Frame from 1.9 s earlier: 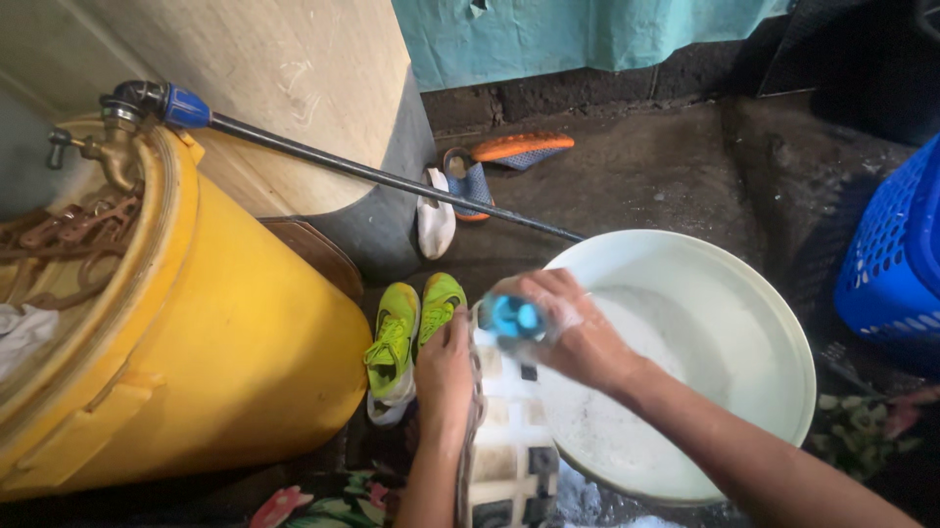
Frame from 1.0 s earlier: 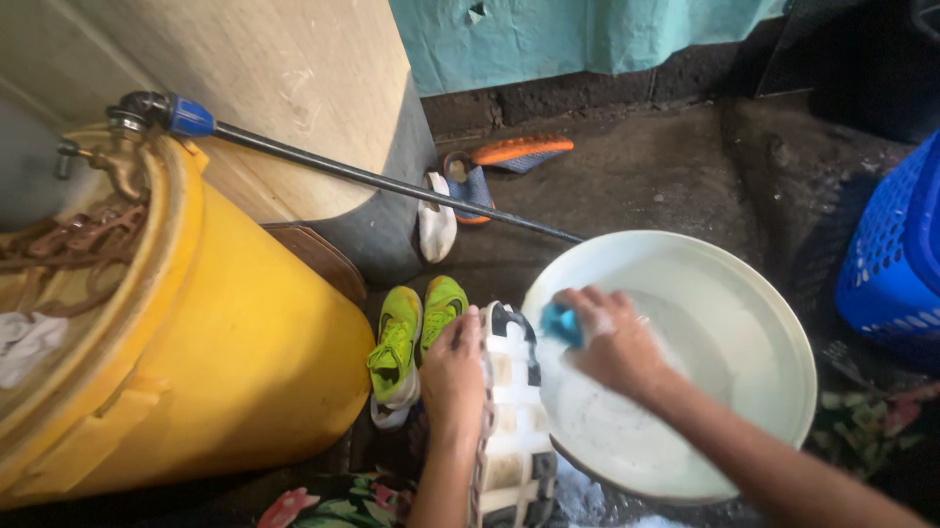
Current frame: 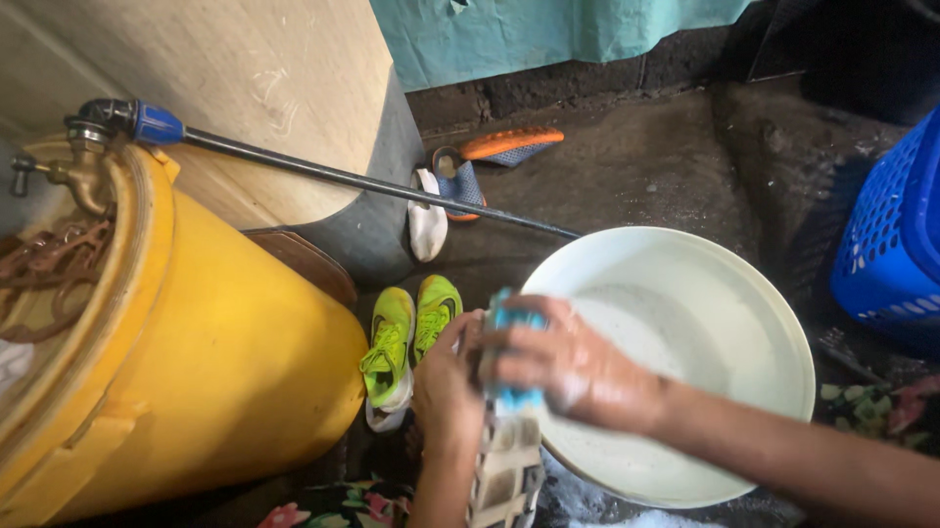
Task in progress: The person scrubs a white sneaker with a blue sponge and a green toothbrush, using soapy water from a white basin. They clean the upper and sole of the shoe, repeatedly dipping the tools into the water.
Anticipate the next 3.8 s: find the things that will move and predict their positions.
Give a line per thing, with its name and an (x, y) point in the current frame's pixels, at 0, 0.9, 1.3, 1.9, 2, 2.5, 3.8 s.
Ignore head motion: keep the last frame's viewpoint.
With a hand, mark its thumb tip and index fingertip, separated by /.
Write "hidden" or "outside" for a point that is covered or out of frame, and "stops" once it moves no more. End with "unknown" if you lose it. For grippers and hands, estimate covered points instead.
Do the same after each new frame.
white sneaker with black tread: (507, 431) (511, 433) (500, 417) (500, 408) (492, 400) (505, 400) (502, 402)
blue scrubbing sponge: (515, 352) (528, 369) (609, 345) (605, 368) (607, 351) (516, 301) (506, 335)
left hand: (474, 319)/(479, 324) (456, 325)/(466, 335) (444, 320)/(446, 315) (426, 318)/(463, 352) (426, 317)/(453, 339) (462, 311)/(473, 334) (483, 295)/(464, 317)
right hand: (541, 348)/(498, 345) (537, 391)/(516, 334) (628, 350)/(612, 320) (613, 374)/(602, 354) (613, 357)/(596, 328) (510, 341)/(509, 281) (526, 361)/(517, 305)

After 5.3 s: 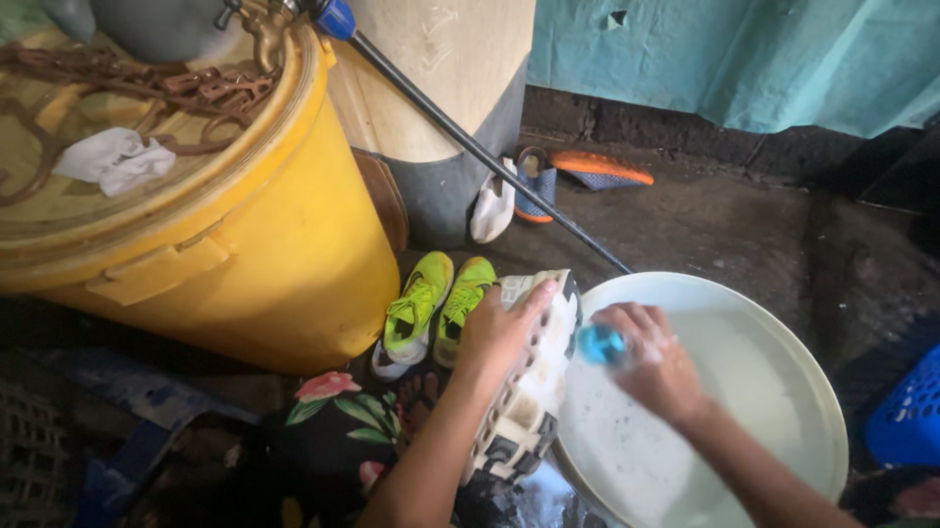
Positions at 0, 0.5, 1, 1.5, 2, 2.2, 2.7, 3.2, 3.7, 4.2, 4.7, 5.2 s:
white sneaker with black tread: (526, 375) (528, 389) (519, 399) (518, 389) (523, 393) (520, 390) (519, 391) (524, 388) (517, 409) (527, 401) (518, 401) (515, 402)
blue scrubbing sponge: (599, 345) (620, 362) (677, 301) (702, 284) (753, 248) (846, 240) hidden outside (784, 256) hidden (836, 318) hidden
left hand: (551, 285)/(519, 307) (554, 299)/(513, 267) (548, 321)/(533, 281) (546, 321)/(533, 284) (539, 329)/(528, 288) (531, 334)/(529, 286) (529, 331)/(524, 289) (537, 323)/(527, 284) (533, 331)/(527, 289) (537, 334)/(525, 294) (527, 324)/(519, 284) (523, 317)/(515, 283)
right hand: (620, 362)/(602, 326) (609, 400)/(598, 366) (573, 374)/(574, 330) (567, 354)/(583, 318) (582, 336)/(609, 283) (570, 359)/(591, 307) (570, 378)/(596, 330) (624, 421)/(631, 395) (556, 355)/(588, 301) (569, 362)/(597, 315) (547, 354)/(577, 310) (546, 375)/(569, 325)

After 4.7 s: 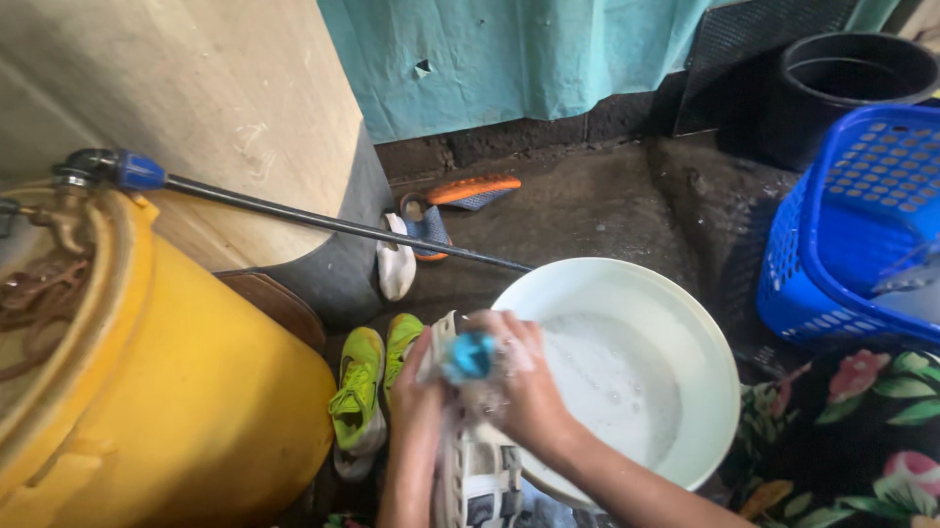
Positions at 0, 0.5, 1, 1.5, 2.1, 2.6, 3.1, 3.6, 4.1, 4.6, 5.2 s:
blue scrubbing sponge: (468, 356) (479, 386) (483, 359) (599, 404) (586, 378) (552, 419) (552, 419) hidden hidden hidden hidden
green toothbrush: hidden hidden hidden hidden hidden (547, 371) (582, 393) (490, 385) (452, 371) (473, 394) (463, 376)
left hand: (450, 364)/(431, 331) (444, 360)/(427, 332) (440, 367)/(427, 338) (452, 364)/(432, 334) (451, 363)/(431, 336) (454, 365)/(432, 337) (440, 347)/(424, 341) (428, 345)/(421, 343) (418, 347)/(423, 340) (418, 347)/(419, 343) (417, 349)/(421, 348)
right hand: (469, 387)/(474, 338) (477, 405)/(474, 354) (468, 397)/(467, 347) (584, 396)/(577, 381) (578, 376)/(576, 377) (547, 405)/(544, 411) (606, 386)/(603, 388) (521, 433)/(508, 393) (495, 434)/(471, 387) (508, 448)/(483, 405) (500, 441)/(476, 392)

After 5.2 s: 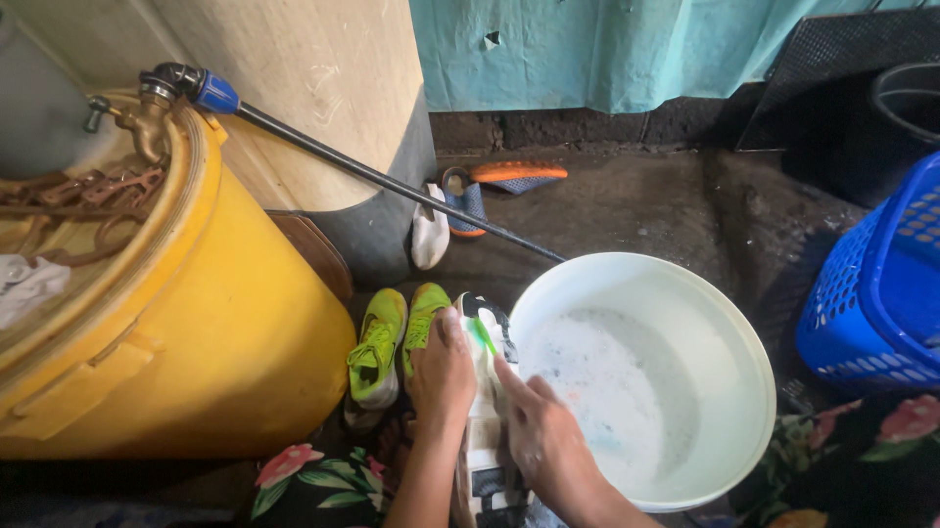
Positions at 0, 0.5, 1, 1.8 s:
green toothbrush: (492, 349) (497, 356) (501, 385) (508, 387)
right hand: (519, 418)/(502, 366) (522, 422)/(508, 375) (532, 441)/(512, 389) (538, 441)/(518, 392)

